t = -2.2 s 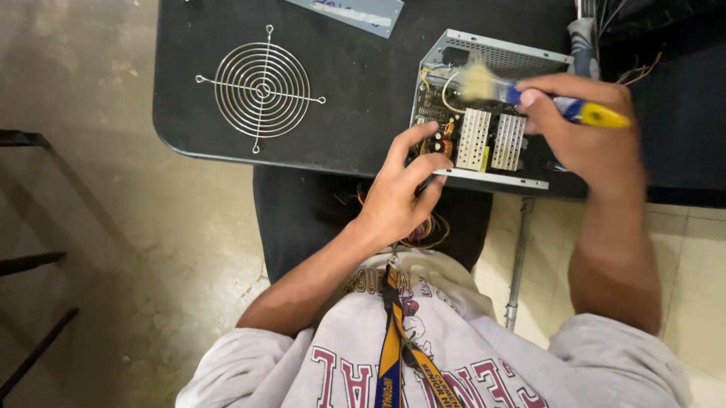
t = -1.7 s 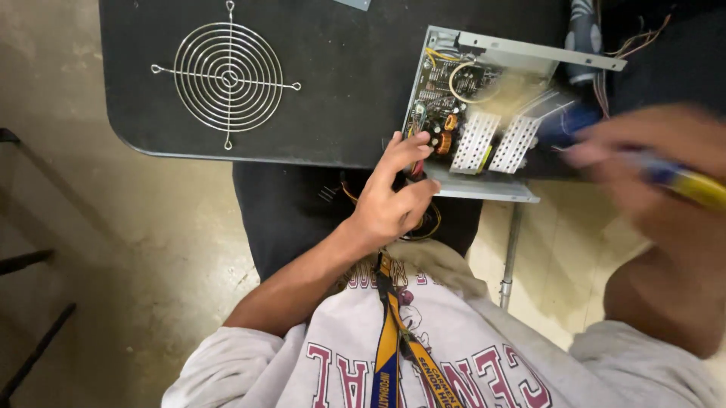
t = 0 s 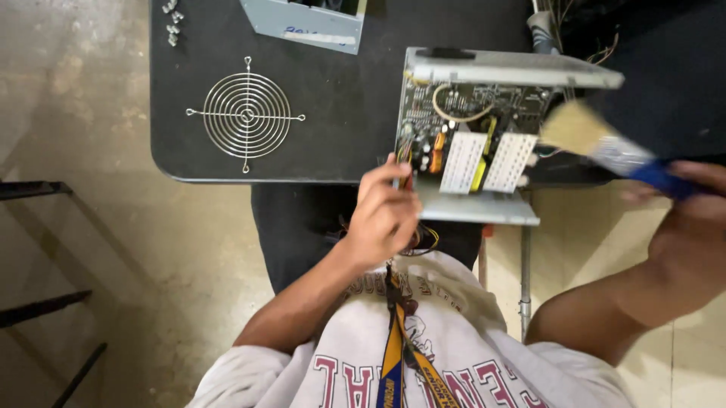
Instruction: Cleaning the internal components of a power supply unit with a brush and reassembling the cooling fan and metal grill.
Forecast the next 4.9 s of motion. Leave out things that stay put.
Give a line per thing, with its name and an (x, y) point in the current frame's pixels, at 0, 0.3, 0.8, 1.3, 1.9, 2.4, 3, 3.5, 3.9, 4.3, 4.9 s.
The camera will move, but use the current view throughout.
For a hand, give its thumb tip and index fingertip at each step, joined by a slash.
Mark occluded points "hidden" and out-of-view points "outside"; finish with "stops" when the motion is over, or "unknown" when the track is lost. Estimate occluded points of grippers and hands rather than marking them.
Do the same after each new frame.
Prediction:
blue and yellow paintbrush: (641, 165) (566, 163) (560, 114) (545, 53) (543, 5) (538, 104) (516, 108) (463, 139) (443, 156) stops
open power supply unit with wires: (485, 134) (468, 101) (468, 43) (482, 23) outside stops
gray metal power supply cover: (304, 20) (304, 20) (304, 20) outside (351, 55) (358, 62) (355, 80) stops
black cooling fan: (323, 3) (323, 3) (323, 3) (323, 3) (341, 70) (347, 71) (341, 71) (353, 87) (355, 74) (333, 23) (358, 49)
left hand: (420, 210)/(415, 212) (428, 162)/(429, 160) (459, 97)/(434, 52) (352, 60)/(320, 4) (382, 117)/(378, 113) (359, 156)/(356, 149) (340, 152)/(321, 118) (333, 154)/(341, 125) (337, 119)/(341, 101) (257, 31)/(272, 28) (354, 119)/(351, 98)
right hand: (708, 194)/(685, 173) (583, 142)/(576, 123) (559, 133)/(578, 100) (452, 83)/(461, 51) (473, 17)/outside (471, 131)/(486, 102) (467, 139)/(470, 94) (465, 148)/(444, 119) (465, 120)/(463, 92) (480, 112)/(478, 92) (455, 107)/(457, 81)

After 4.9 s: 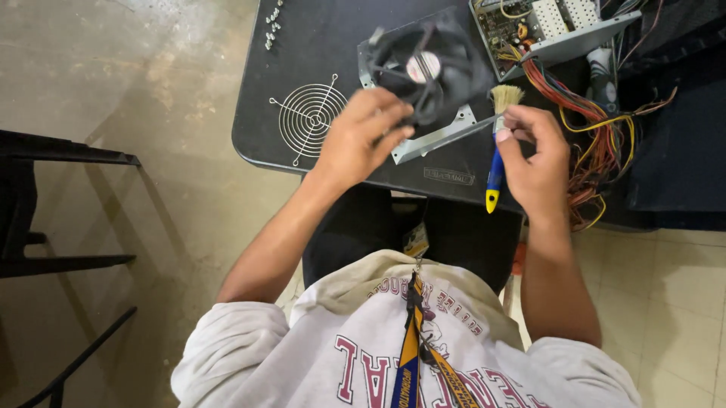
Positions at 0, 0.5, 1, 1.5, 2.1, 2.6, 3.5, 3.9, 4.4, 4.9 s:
gray metal power supply cover: (420, 96) (420, 96) (414, 87) (423, 90) (451, 99) (433, 123) (423, 125) (424, 127) (430, 134) (431, 125)
black cooling fan: (424, 68) (426, 94) (419, 93) (425, 91) (431, 105) (437, 120) (431, 135) (431, 138) (430, 143) (435, 140)
left hand: (410, 128)/(411, 109) (416, 143)/(413, 131) (406, 142)/(409, 136) (396, 139)/(403, 116) (430, 152)/(417, 101) (404, 93)/(404, 77) (407, 141)/(394, 97) (403, 143)/(392, 100) (372, 109)/(395, 97) (385, 111)/(402, 105)
right hand: (504, 131)/(509, 108) (485, 137)/(502, 104) (473, 132)/(495, 111) (484, 135)/(484, 120) (519, 76)/(518, 59) (495, 75)/(485, 44) (479, 79)/(475, 74) (486, 81)/(484, 89) (479, 78)/(471, 88) (488, 68)/(482, 85)

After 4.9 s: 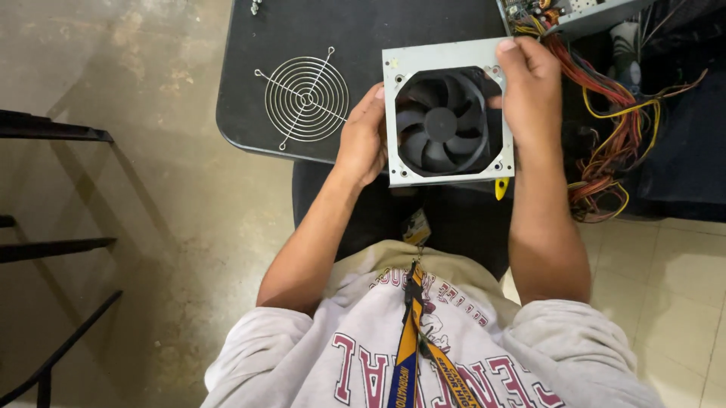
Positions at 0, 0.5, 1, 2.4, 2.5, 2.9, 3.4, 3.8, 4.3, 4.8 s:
gray metal power supply cover: (447, 113) (441, 122) (444, 119) (424, 124) (423, 126) (426, 131) (440, 139) (430, 135) (425, 140) (442, 149)
black cooling fan: (440, 124) (439, 128) (441, 130) (430, 133) (429, 135) (436, 140) (449, 151) (440, 152) (437, 160) (454, 173)
left hand: (386, 91)/(405, 84) (388, 95)/(403, 89) (391, 96)/(405, 81) (386, 130)/(363, 88) (386, 132)/(364, 88) (394, 153)/(376, 107) (408, 147)/(397, 106) (391, 141)/(367, 95) (394, 143)/(385, 105) (403, 167)/(423, 125)
right hand: (504, 44)/(496, 64) (484, 57)/(484, 76) (495, 47)/(493, 67) (519, 152)/(503, 139) (518, 155)/(503, 143) (526, 156)/(512, 144) (532, 167)/(517, 162) (522, 172)/(509, 164) (510, 165)/(505, 149) (501, 140)/(512, 129)

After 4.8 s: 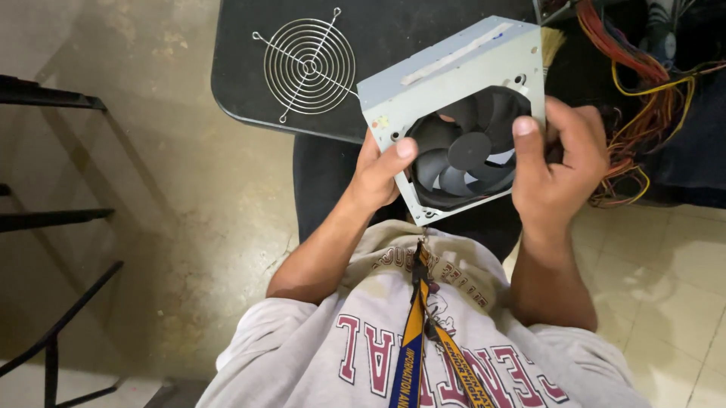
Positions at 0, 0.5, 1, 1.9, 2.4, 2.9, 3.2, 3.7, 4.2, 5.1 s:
gray metal power supply cover: (458, 125) (478, 121) (468, 122) (325, 175) (345, 176) (282, 151) (289, 146) (357, 163) (408, 169) (413, 176)
black cooling fan: (470, 151) (484, 144) (476, 147) (334, 188) (352, 188) (296, 162) (301, 157) (366, 174) (417, 183) (418, 192)
round wire fan grill: (310, 66) (310, 66) (310, 66) (304, 57) (417, 53) (407, 121) (434, 130) (537, 126) (438, 188) (410, 208)
left hand: (415, 144)/(438, 97) (444, 172)/(449, 108) (440, 151)/(447, 110) (294, 200)/(303, 161) (310, 193)/(315, 151) (251, 176)/(244, 134) (258, 167)/(245, 123) (326, 178)/(327, 138) (369, 177)/(360, 117) (385, 185)/(376, 137)
right hand: (523, 116)/(535, 104) (550, 116)/(554, 99) (536, 113)/(537, 104) (322, 50)/(351, 24) (429, 35)/outside (399, 181)/(408, 110) (456, 143)/(454, 128) (569, 110)/(550, 104) (476, 127)/(487, 120) (454, 156)/(464, 148)

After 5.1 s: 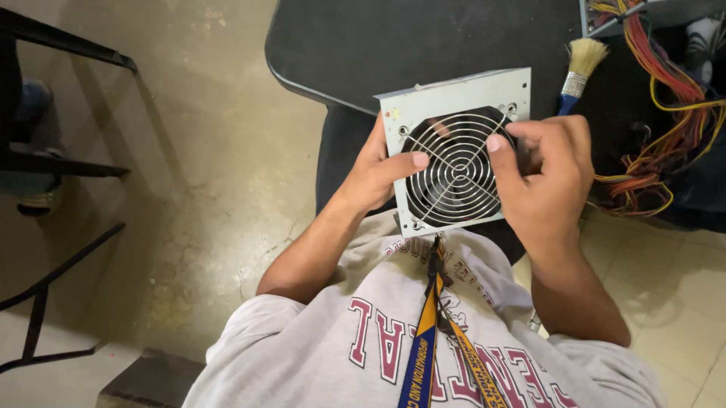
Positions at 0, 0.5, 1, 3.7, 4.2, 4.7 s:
gray metal power supply cover: (454, 154) (454, 154) (456, 154) (404, 133) (406, 133) (424, 137)
black cooling fan: (456, 170) (455, 168) (458, 168) (405, 143) (408, 145) (424, 150)
round wire fan grill: (456, 173) (458, 170) (458, 169) (406, 146) (409, 147) (425, 153)
left hand: (426, 158)/(423, 112) (431, 163)/(417, 97) (425, 155)/(424, 108) (370, 132)/(368, 95) (373, 134)/(370, 98) (390, 136)/(384, 89)

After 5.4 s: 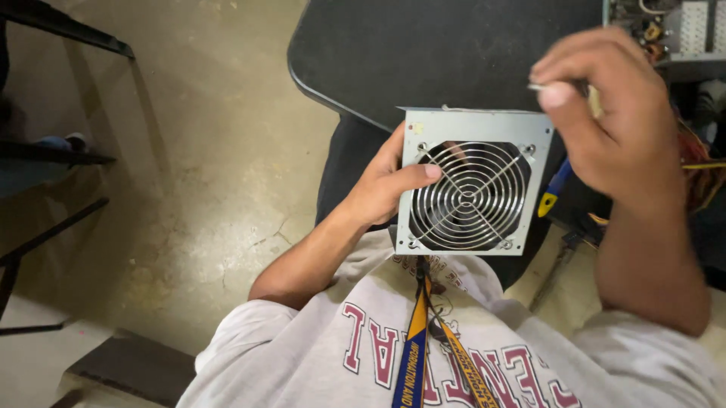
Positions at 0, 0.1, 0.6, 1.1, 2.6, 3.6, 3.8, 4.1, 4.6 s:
black cooling fan: (468, 196) (473, 193) (474, 194) (476, 203) (466, 214) (466, 215) (464, 219) (464, 217) (466, 214)
small silver screw: (535, 87) (565, 89) (577, 179) (557, 187) (439, 164) (437, 160) hidden hidden hidden
left hand: (440, 169)/(447, 124) (442, 169)/(451, 125) (439, 171)/(450, 126) (446, 178)/(457, 131) (455, 188)/(452, 134) (458, 189)/(456, 137) (457, 192)/(459, 140) (456, 189)/(454, 137) (455, 179)/(457, 129)
right hand: (546, 81)/(541, 86) (575, 85)/(565, 87) (579, 182)/(573, 176) (565, 191)/(552, 182) (454, 160)/(450, 161) (453, 155)/(451, 164) (459, 159)/(463, 175) (452, 161)/(454, 168) (451, 138)/(449, 151)

